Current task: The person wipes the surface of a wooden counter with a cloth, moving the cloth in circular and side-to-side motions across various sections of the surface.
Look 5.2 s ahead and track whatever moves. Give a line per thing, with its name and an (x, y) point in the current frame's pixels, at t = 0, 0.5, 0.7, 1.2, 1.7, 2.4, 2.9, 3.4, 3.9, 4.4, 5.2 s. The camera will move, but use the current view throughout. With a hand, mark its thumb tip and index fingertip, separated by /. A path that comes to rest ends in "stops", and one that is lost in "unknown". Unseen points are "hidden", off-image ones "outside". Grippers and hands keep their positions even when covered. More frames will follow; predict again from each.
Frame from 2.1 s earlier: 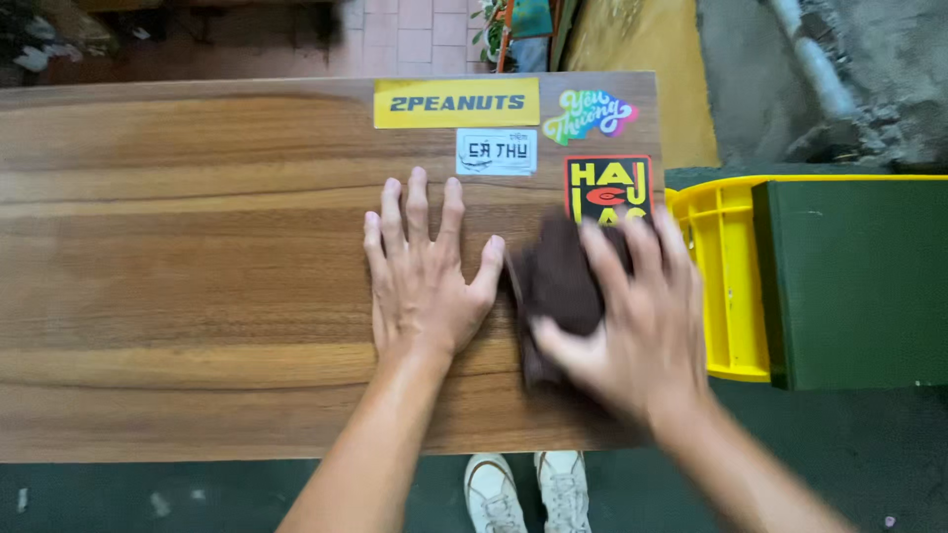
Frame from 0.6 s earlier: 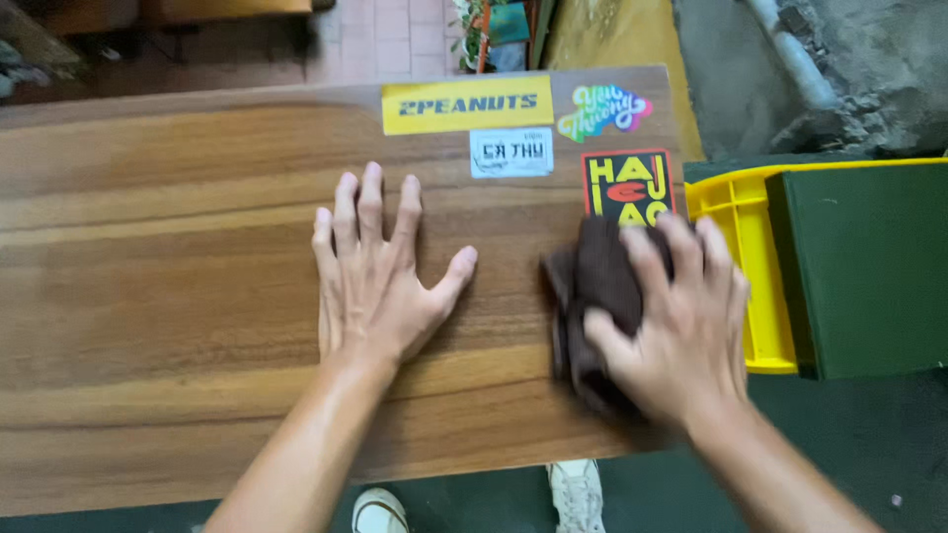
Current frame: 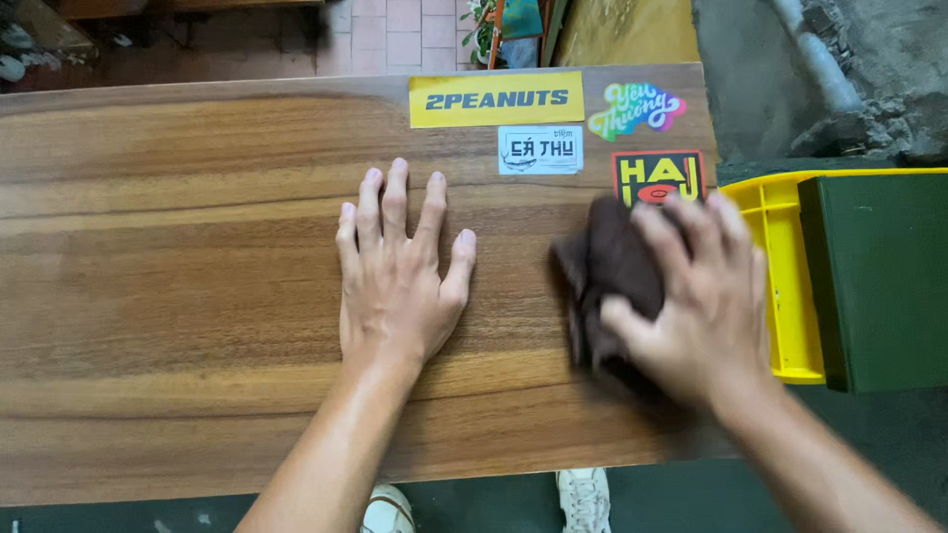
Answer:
dark brown cloth: (631, 289) (547, 286) (637, 255) (374, 404) (603, 231) (650, 311) (594, 184) (535, 335) (501, 200) (502, 267) (413, 228)
left hand: (468, 239)/(438, 180) (445, 227)/(417, 181) (421, 237)/(384, 180) (347, 235)/(301, 180) (517, 273)/(456, 190) (518, 264)/(459, 186) (459, 256)/(390, 173) (434, 254)/(364, 169) (425, 256)/(356, 175) (415, 239)/(363, 170) (285, 276)/(205, 195)
right hand: (607, 309)/(632, 213) (527, 313)/(555, 212) (606, 268)/(652, 185) (362, 440)/(371, 324) (578, 251)/(621, 168) (630, 324)/(680, 235) (563, 200)/(604, 117) (479, 383)/(519, 270) (464, 227)/(488, 138) (461, 286)/(491, 194) (372, 239)/(398, 166)

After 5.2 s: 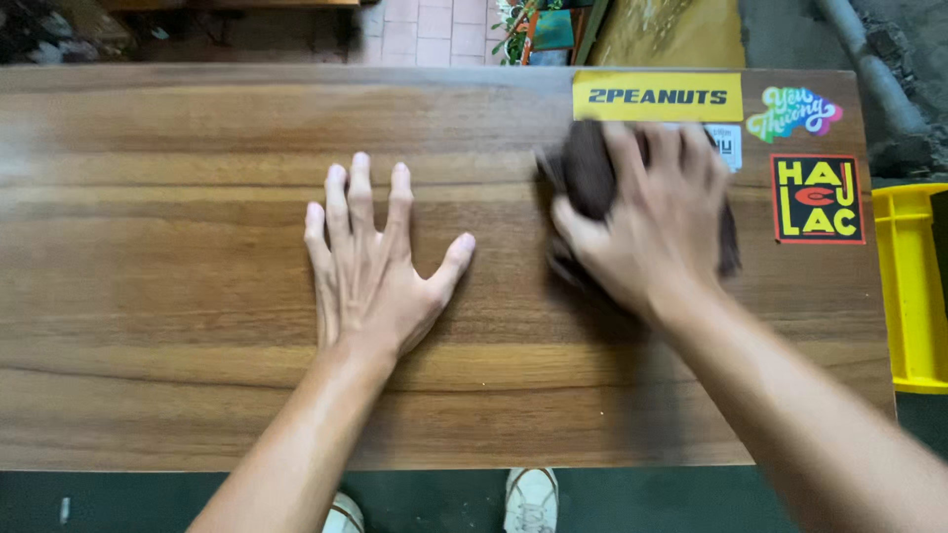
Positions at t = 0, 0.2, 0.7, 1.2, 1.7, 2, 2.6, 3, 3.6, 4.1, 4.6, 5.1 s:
dark brown cloth: (607, 200) (583, 200) (532, 176) (579, 295) (509, 235) (694, 200) (392, 377) (545, 173) (471, 165) (631, 344) (413, 371) (658, 221)
left hand: (473, 241)/(407, 159) (465, 238)/(396, 160) (440, 218)/(391, 154) (422, 213)/(392, 157) (424, 225)/(386, 155) (424, 218)/(382, 154) (345, 198)/(291, 153) (405, 254)/(334, 178) (401, 251)/(328, 174) (414, 253)/(348, 179) (388, 238)/(334, 186) (391, 267)/(332, 191)
right hand: (561, 210)/(601, 140) (539, 215)/(579, 149) (490, 192)/(534, 123) (542, 324)/(551, 256) (474, 260)/(494, 173) (653, 198)/(699, 135) (363, 423)/(367, 318) (501, 182)/(554, 126) (428, 180)/(471, 114) (587, 370)/(620, 286) (376, 406)/(405, 313) (605, 221)/(660, 158)

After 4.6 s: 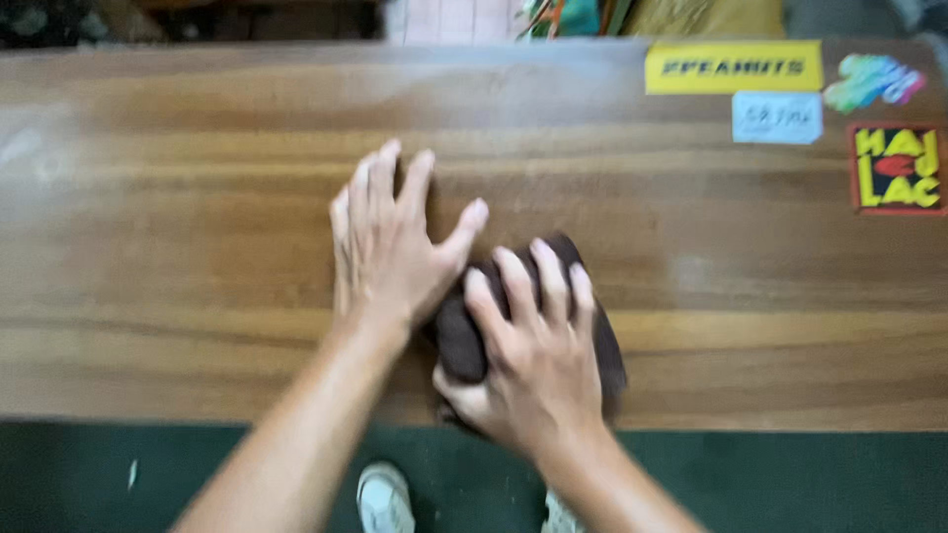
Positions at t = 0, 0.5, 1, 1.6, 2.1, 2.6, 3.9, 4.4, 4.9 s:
dark brown cloth: (504, 333) (741, 195) (555, 178) (455, 348) (484, 258) (469, 225) (555, 309) (326, 182) (408, 262)
left hand: (477, 209)/(427, 160) (476, 238)/(422, 165) (445, 225)/(393, 163) (415, 206)/(363, 143) (415, 234)/(367, 159) (401, 226)/(346, 150) (385, 216)/(350, 160) (278, 195)/(229, 118) (329, 252)/(277, 174)
right hand: (466, 366)/(499, 277) (685, 196)/(744, 133) (505, 198)/(521, 129) (416, 386)/(419, 300) (452, 257)/(491, 187) (430, 235)/(463, 163) (510, 317)/(542, 252) (298, 184)/(336, 126) (372, 282)/(388, 202)

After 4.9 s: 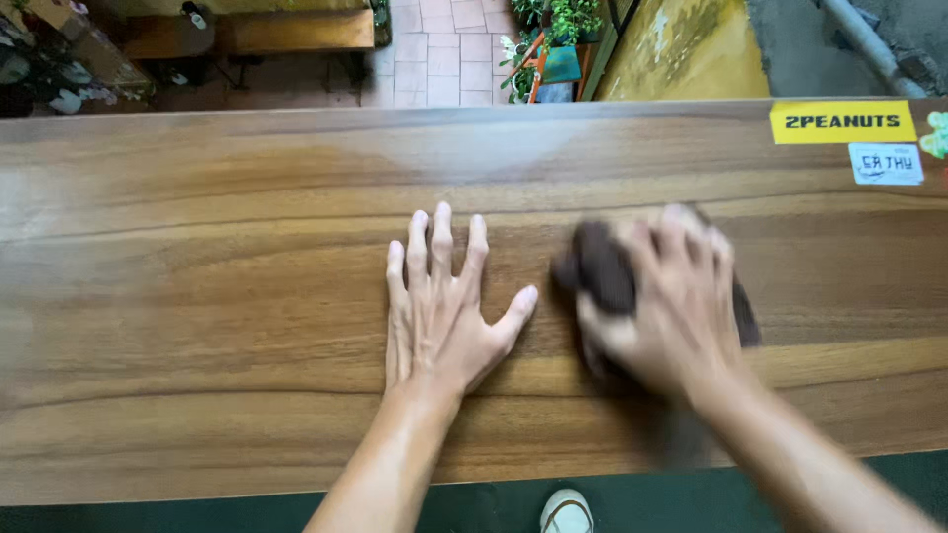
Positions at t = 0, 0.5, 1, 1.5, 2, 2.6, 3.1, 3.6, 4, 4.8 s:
dark brown cloth: (622, 296) (596, 328) (588, 290) (536, 263) (648, 301) (506, 360) (542, 330) (568, 312) (441, 324) (449, 328)
left hand: (529, 290)/(477, 218) (523, 280)/(470, 203) (519, 283)/(466, 207) (495, 269)/(428, 193) (422, 292)/(359, 217) (369, 330)/(312, 256) (354, 316)/(297, 246) (361, 318)/(307, 250) (357, 316)/(311, 250) (339, 309)/(301, 249)
right hand: (576, 318)/(598, 240) (558, 333)/(585, 270) (549, 285)/(581, 228) (497, 265)/(552, 198) (597, 302)/(655, 234) (471, 387)/(493, 295) (496, 322)/(560, 256) (533, 325)/(552, 250) (411, 333)/(441, 262) (423, 350)/(436, 271)

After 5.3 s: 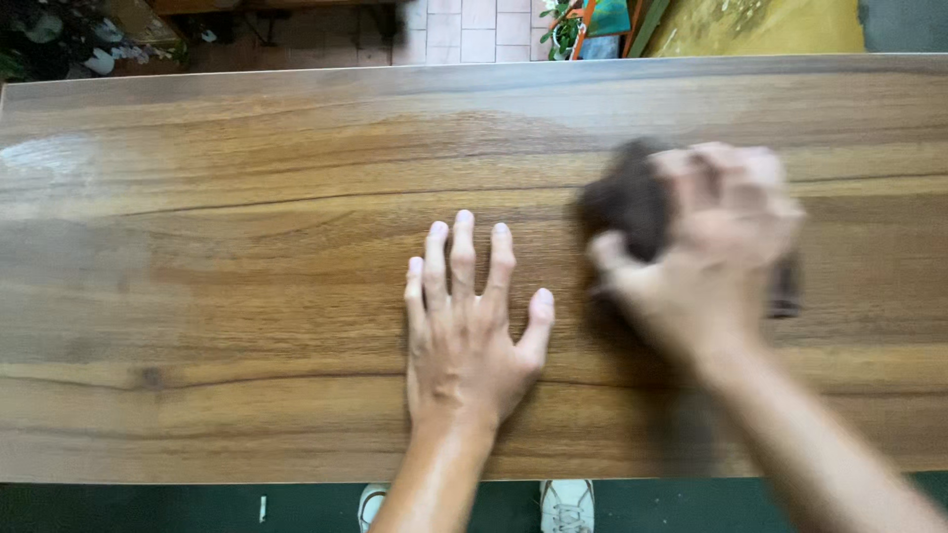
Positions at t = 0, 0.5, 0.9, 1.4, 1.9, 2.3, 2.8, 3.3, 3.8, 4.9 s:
dark brown cloth: (652, 234) (833, 215) (539, 308) (570, 250) (577, 239) (558, 320) (399, 301) (602, 312) (366, 362) (380, 417)
left hand: (541, 299)/(500, 230) (542, 300)/(499, 233) (516, 294)/(453, 216) (480, 318)/(416, 242) (476, 314)/(409, 238) (426, 315)/(361, 239) (336, 329)/(270, 248) (315, 322)/(265, 244) (302, 320)/(259, 246) (174, 295)/(139, 208)
right hand: (621, 236)/(685, 167) (787, 202)/(842, 154) (506, 318)/(530, 227) (521, 259)/(575, 187) (532, 236)/(583, 174) (521, 309)/(564, 242) (371, 297)/(420, 246) (557, 308)/(605, 239) (336, 367)/(358, 285) (339, 418)/(362, 346)

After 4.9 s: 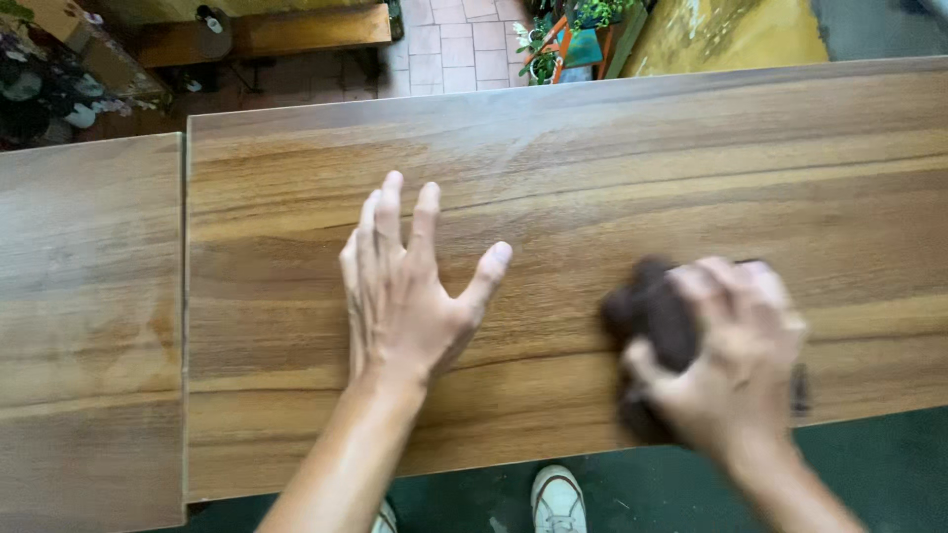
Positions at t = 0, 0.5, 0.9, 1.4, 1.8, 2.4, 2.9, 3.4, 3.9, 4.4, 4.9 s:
dark brown cloth: (675, 343) (503, 409) (702, 239) (439, 320) (505, 280) (474, 257) (443, 228) (420, 364) (366, 366) (349, 227) (272, 281)
left hand: (502, 250)/(433, 186) (462, 232)/(396, 163) (415, 259)/(344, 191) (388, 278)/(321, 207) (392, 288)/(327, 220) (386, 281)/(320, 216) (331, 290)/(264, 219) (324, 300)/(257, 225) (305, 290)/(232, 218) (235, 269)/(210, 216) (88, 286)/(70, 218)
right hand: (616, 357)/(649, 285) (465, 448)/(478, 353) (658, 233)/(714, 189) (399, 339)/(415, 249) (478, 273)/(524, 216) (441, 257)/(473, 202) (405, 239)/(438, 172) (394, 372)/(407, 291) (344, 370)/(360, 288) (311, 221)/(356, 174) (227, 290)/(258, 212)

